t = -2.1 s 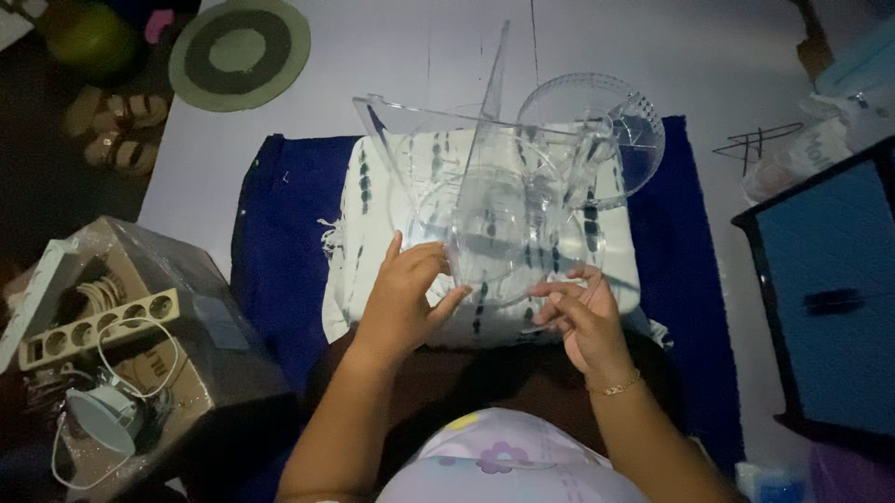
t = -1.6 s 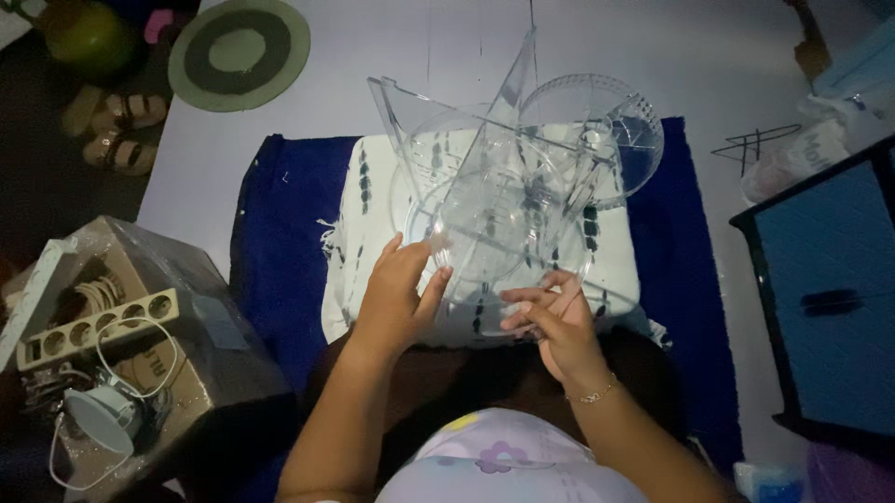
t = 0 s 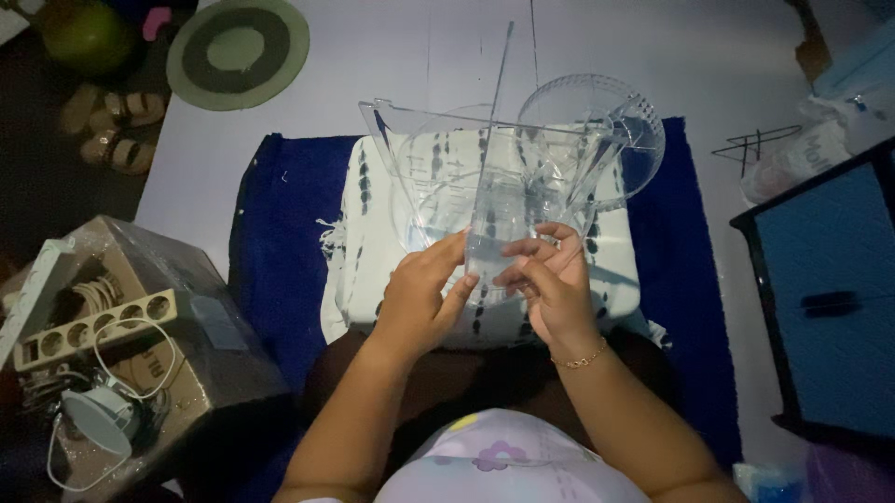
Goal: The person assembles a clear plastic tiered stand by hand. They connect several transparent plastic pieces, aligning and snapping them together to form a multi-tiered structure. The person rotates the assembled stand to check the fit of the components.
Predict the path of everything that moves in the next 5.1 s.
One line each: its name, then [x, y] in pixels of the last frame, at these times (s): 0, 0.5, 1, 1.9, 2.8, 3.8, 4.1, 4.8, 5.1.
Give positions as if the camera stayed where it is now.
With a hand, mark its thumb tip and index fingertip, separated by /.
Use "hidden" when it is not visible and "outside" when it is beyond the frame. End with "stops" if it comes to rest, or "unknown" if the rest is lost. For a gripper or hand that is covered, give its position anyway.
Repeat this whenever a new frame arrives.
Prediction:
left hand: [477, 276]/[478, 239] [471, 276]/[472, 235] [471, 277]/[474, 240] [468, 280]/[468, 240] [469, 283]/[458, 235] [469, 282]/[464, 242] [467, 283]/[466, 244] [445, 225]/[466, 215] [445, 226]/[465, 223]

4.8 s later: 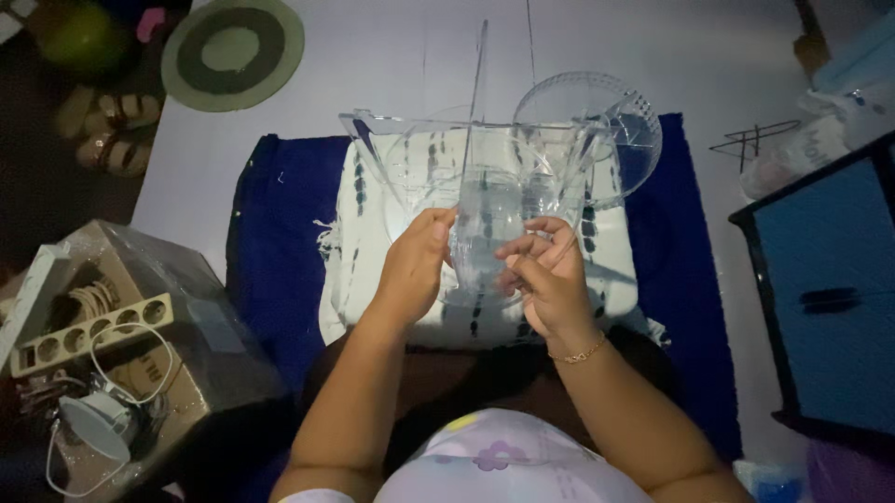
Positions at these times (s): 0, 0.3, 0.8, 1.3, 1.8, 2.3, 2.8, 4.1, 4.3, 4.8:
left hand: [440, 223]/[462, 213] [441, 224]/[461, 221] [446, 241]/[468, 227] [490, 329]/[470, 228] [485, 304]/[471, 230] [484, 305]/[477, 243] [485, 303]/[478, 241] [485, 300]/[477, 232] [481, 300]/[471, 224] [490, 302]/[471, 219]
right hand: [514, 257]/[530, 223] [511, 257]/[529, 222] [511, 258]/[529, 222] [512, 255]/[528, 219] [513, 251]/[529, 218] [510, 252]/[527, 217] [510, 256]/[526, 223] [509, 255]/[524, 220] [506, 258]/[518, 221] [569, 211]/[550, 202]

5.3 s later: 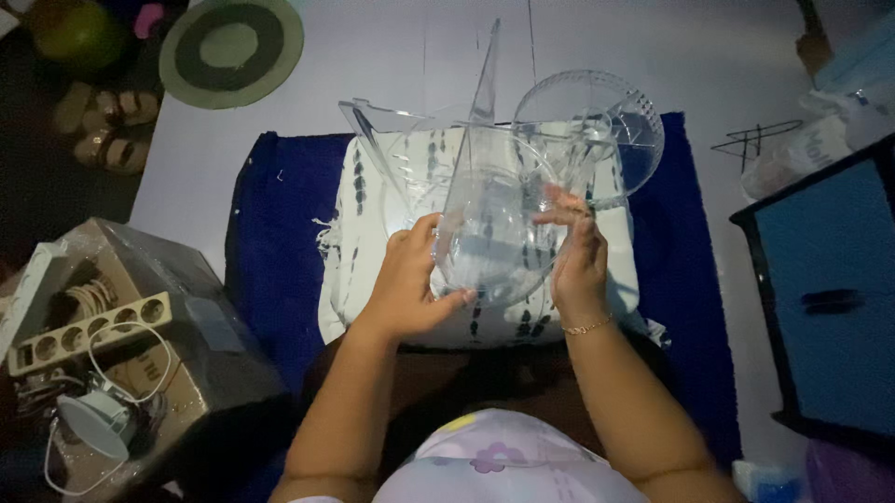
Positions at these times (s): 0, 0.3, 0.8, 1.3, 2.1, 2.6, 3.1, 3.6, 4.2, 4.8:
left hand: [472, 300]/[466, 228] [474, 295]/[457, 201] [492, 314]/[460, 206] [492, 305]/[460, 202] [453, 264]/[453, 215] [491, 323]/[452, 207] [489, 305]/[460, 204] [489, 304]/[459, 205] [492, 299]/[463, 203] [494, 295]/[461, 202]
right hand: [592, 222]/[541, 223] [576, 216]/[539, 234] [542, 235]/[534, 244] [565, 243]/[547, 209] [510, 248]/[494, 238] [508, 251]/[493, 240] [510, 251]/[493, 240] [512, 249]/[494, 238] [595, 221]/[609, 212] [575, 241]/[578, 206]

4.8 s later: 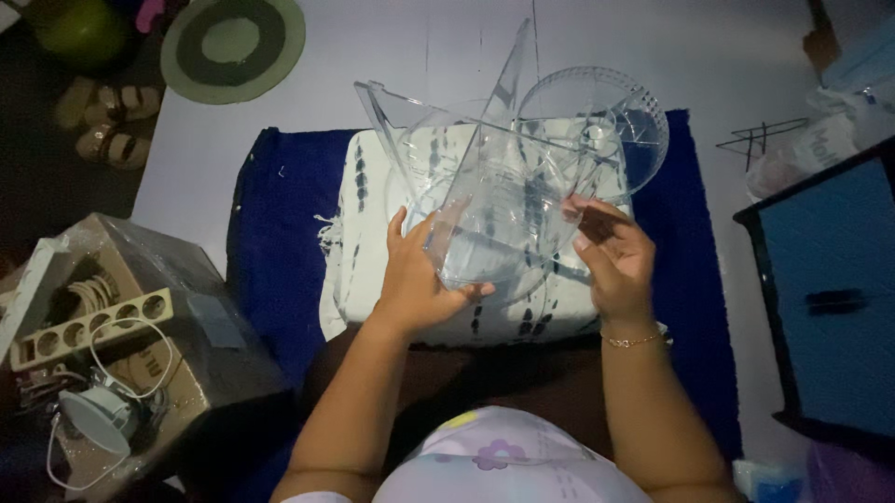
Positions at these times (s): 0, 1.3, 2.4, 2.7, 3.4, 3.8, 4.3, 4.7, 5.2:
left hand: [497, 294]/[464, 200] [502, 282]/[462, 204] [425, 259]/[415, 212] [392, 227]/[377, 186] [375, 227]/[378, 183] [399, 276]/[397, 224] [490, 340]/[476, 268] [497, 352]/[489, 294] [436, 278]/[384, 227]
right hand: [578, 239]/[582, 204] [587, 208]/[585, 174] [547, 282]/[556, 249] [515, 303]/[515, 274] [504, 305]/[506, 261] [546, 271]/[546, 235] [573, 241]/[586, 212] [592, 248]/[576, 223] [532, 294]/[549, 257]

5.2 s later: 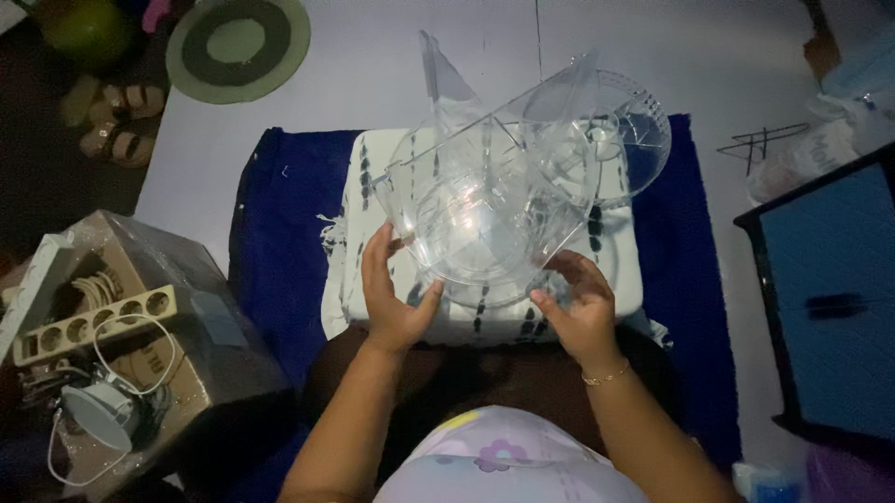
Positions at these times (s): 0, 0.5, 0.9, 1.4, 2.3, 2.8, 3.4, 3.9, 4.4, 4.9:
clear plastic stand with crossed dividers: [489, 189] [490, 186] [484, 189] [489, 191] [485, 193] [488, 193] [490, 191] [484, 195] [458, 219] [458, 219]
round clear plastic tray with faceted rim: [597, 137] [597, 137] [597, 137] [597, 137] [597, 137] [600, 138] [650, 146] [719, 56] [596, 65] [497, 88]
left hand: [438, 278]/[386, 227] [467, 303]/[413, 283] [499, 325]/[479, 296] [512, 341]/[515, 295] [529, 349]/[534, 300] [527, 353]/[538, 307] [530, 352]/[541, 310] [530, 357]/[542, 313] [537, 398]/[555, 381] [376, 271]/[340, 227]
right hand: [533, 295]/[550, 258] [567, 263]/[574, 240] [568, 258]/[571, 238] [583, 250]/[575, 238] [641, 194]/[648, 193] [636, 178]/[643, 176] [696, 202]/[739, 183] [781, 140]/[812, 92] [729, 130]/[720, 86] [649, 147]/[638, 83]

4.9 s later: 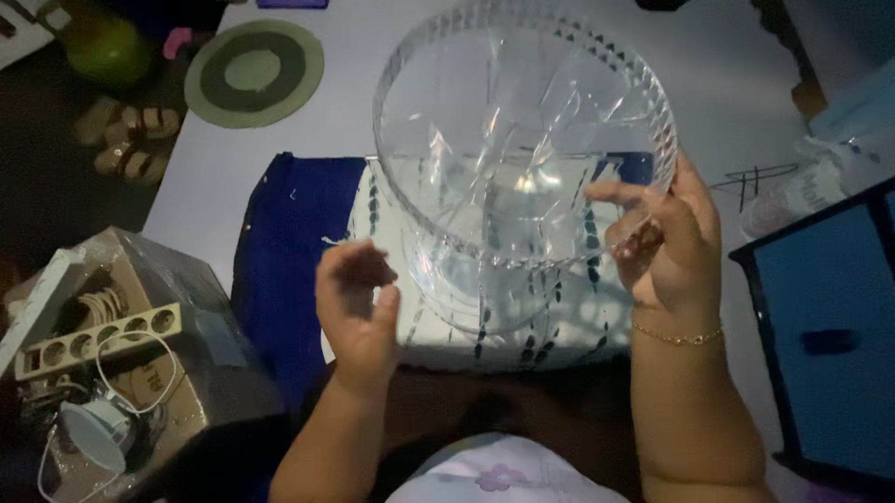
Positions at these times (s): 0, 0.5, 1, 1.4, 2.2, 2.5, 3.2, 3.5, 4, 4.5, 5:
round clear plastic tray with faceted rim: [524, 133] [514, 156] [513, 157] [499, 160] [504, 172] [513, 172] [512, 176] [511, 175] [509, 175] [504, 177] [511, 174]
left hand: [395, 289]/[366, 246] [353, 187]/[371, 157] [389, 196]/[381, 161] [399, 198]/[383, 168] [402, 206]/[383, 185] [398, 200]/[364, 184] [402, 202]/[361, 152] stops
right hand: [652, 187]/[642, 130] [639, 201]/[639, 143] [627, 203]/[635, 141] [618, 208]/[630, 145] [628, 224]/[639, 156] [631, 225]/[641, 163] [639, 223]/[659, 168] [638, 221]/[658, 163] [630, 215]/[639, 157] [627, 223]/[637, 158] [635, 209]/[634, 148]

